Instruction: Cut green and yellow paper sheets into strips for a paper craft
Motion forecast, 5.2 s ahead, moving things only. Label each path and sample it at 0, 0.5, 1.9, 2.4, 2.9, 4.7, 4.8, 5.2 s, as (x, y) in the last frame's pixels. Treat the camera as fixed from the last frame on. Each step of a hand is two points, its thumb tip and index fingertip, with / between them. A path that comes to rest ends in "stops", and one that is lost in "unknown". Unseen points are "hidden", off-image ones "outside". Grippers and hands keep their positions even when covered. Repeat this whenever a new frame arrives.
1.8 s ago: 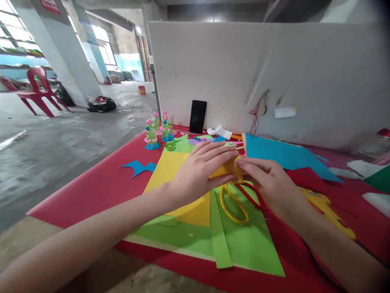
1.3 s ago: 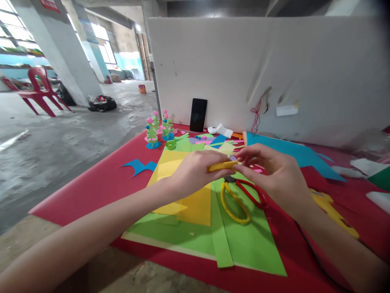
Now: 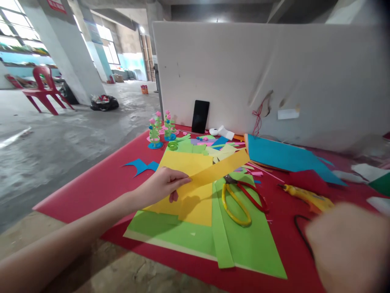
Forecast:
long yellow paper strip: (195, 182) (206, 190) (226, 203) (250, 196) (224, 211) (199, 176) (193, 172) (192, 184)
left hand: (190, 181)/(187, 190) (192, 192)/(194, 197) (212, 191)/(215, 192) (183, 166)/(186, 166) (210, 201)/(209, 202) (181, 172)/(179, 174) (180, 172)/(177, 173) (184, 183)/(182, 184)

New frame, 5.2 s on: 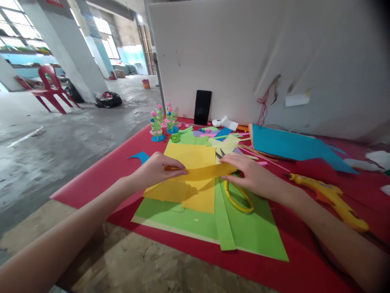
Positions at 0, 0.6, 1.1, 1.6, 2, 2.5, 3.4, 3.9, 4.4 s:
long yellow paper strip: (195, 173) (205, 185) (196, 178) (168, 148) (161, 140) (170, 150) (176, 157) stops
scissors with red and yellow handles: (236, 181) (236, 181) (238, 173) (259, 152) (259, 162) hidden hidden hidden (234, 202)
left hand: (187, 173)/(185, 174) (203, 180)/(203, 197) (200, 176)/(203, 179) (170, 143)/(175, 140) (160, 137)/(163, 132) (169, 146)/(173, 144) (191, 170)/(193, 168) (190, 172)/(192, 175) (191, 173)/(192, 177)
right hand: (226, 175)/(220, 163) (218, 177)/(217, 184) (242, 192)/(237, 168) (262, 155)/(250, 164) (270, 182)/(241, 160) unknown

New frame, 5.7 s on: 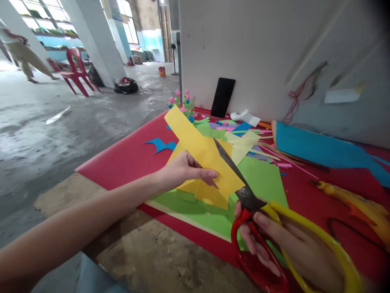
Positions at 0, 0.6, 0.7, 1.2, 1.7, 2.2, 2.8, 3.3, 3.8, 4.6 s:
long yellow paper strip: (201, 151) (203, 147) (190, 131) (206, 151) (209, 163) (213, 163) (211, 171) (218, 180) (210, 212) (218, 180)
long yellow paper strip: hidden hidden hidden hidden hidden hidden (234, 176) (239, 183) (231, 213) (239, 181)
scissors with red and yellow handles: (259, 213) (258, 211) (261, 208) (266, 178) (263, 178) stops
left hand: (217, 177)/(219, 175) (208, 153)/(209, 153) (197, 139)/(199, 138) (215, 167)/(217, 160) (227, 193)/(233, 176) (229, 203)/(239, 189) (224, 177)/(230, 166) (232, 198)/(236, 188) (218, 165)/(219, 160) (227, 188)/(224, 191)
right hand: (245, 210)/(245, 243) (251, 234)/(232, 211) (249, 221)/(234, 202) (261, 181)/(265, 174) (248, 203)/(243, 205) (268, 192)/(259, 169) (258, 185)/(240, 178) (237, 197)/(240, 208) (228, 223)/(229, 237) (234, 190)/(235, 200)

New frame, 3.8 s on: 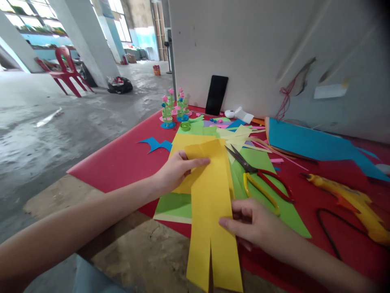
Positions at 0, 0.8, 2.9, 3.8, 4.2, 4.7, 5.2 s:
long yellow paper strip: (202, 208) (211, 177) (208, 190) (202, 209) (203, 203) (208, 217) (208, 221)
long yellow paper strip: (222, 208) (231, 177) (232, 192) (242, 209) (235, 210) (231, 220) (232, 222)
left hand: (210, 161)/(211, 156) (219, 183)/(216, 187) (216, 192)/(211, 205) (209, 183)/(195, 191) (215, 182)/(208, 192) (215, 181)/(198, 194) (215, 189)/(199, 201)
right hand: (219, 217)/(220, 230) (226, 186)/(227, 195) (229, 184)/(225, 191) (233, 185)/(231, 191) (229, 182)/(226, 190) (230, 183)/(232, 198) (229, 186)/(238, 201)

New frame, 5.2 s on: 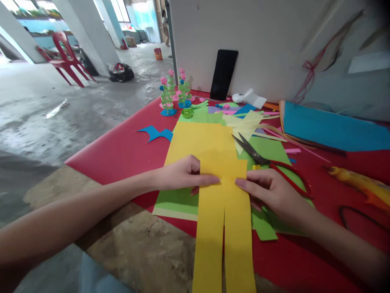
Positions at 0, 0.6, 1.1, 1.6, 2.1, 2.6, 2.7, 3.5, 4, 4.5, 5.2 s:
long yellow paper strip: (210, 220) (203, 220) (205, 222) (187, 208) (195, 201) (203, 210) (204, 210) (243, 179) (240, 196) (238, 197) (235, 196)
long yellow paper strip: (238, 220) (242, 223) (235, 222) (223, 179) (229, 156) stops
left hand: (219, 184)/(200, 196) (214, 196)/(202, 199) (216, 181)/(196, 193) (205, 167)/(190, 177) (208, 170)/(187, 180) (234, 156)/(242, 162) (244, 161)/(250, 159) (328, 168)/(303, 166) (343, 159)/(342, 172) (341, 161)/(346, 167) (323, 148)/(298, 161)
right hand: (236, 181)/(246, 198) (233, 187)/(245, 203) (237, 181)/(254, 200) (234, 133)/(243, 148) (209, 150)/(207, 156) (253, 164)/(248, 166) (262, 163)/(256, 168) (330, 156)/(336, 165) (330, 166)/(338, 172) (324, 166)/(320, 165) (316, 157)/(314, 162)

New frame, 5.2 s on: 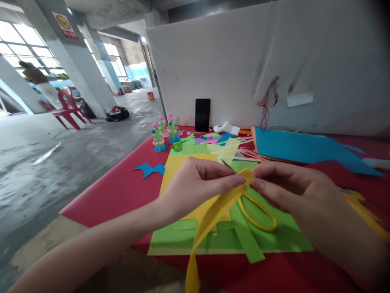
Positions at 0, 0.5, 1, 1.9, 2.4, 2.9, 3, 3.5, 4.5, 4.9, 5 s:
long yellow paper strip: (207, 220) (203, 216) (187, 240) (200, 226) (202, 242) (205, 243) (207, 247) (211, 250) (232, 249) (228, 246) (224, 246)
left hand: (246, 180)/(244, 187) (244, 181)/(243, 193) (236, 229)/(230, 234) (204, 227)/(208, 236) (205, 240)/(211, 253) (208, 234)/(215, 250) (208, 239)/(214, 253) (208, 250)/(207, 258) (199, 243)/(198, 252) (201, 246)/(197, 250) (201, 247)/(198, 251)
right hand: (251, 184)/(252, 186) (247, 179)/(251, 183) (239, 219)/(255, 241) (249, 209)/(271, 221) (224, 228)/(236, 236) (212, 238)/(223, 247) (211, 239)/(220, 251) (215, 244)/(227, 255) (232, 244)/(240, 266) (210, 241)/(218, 250) (203, 242)/(213, 259)

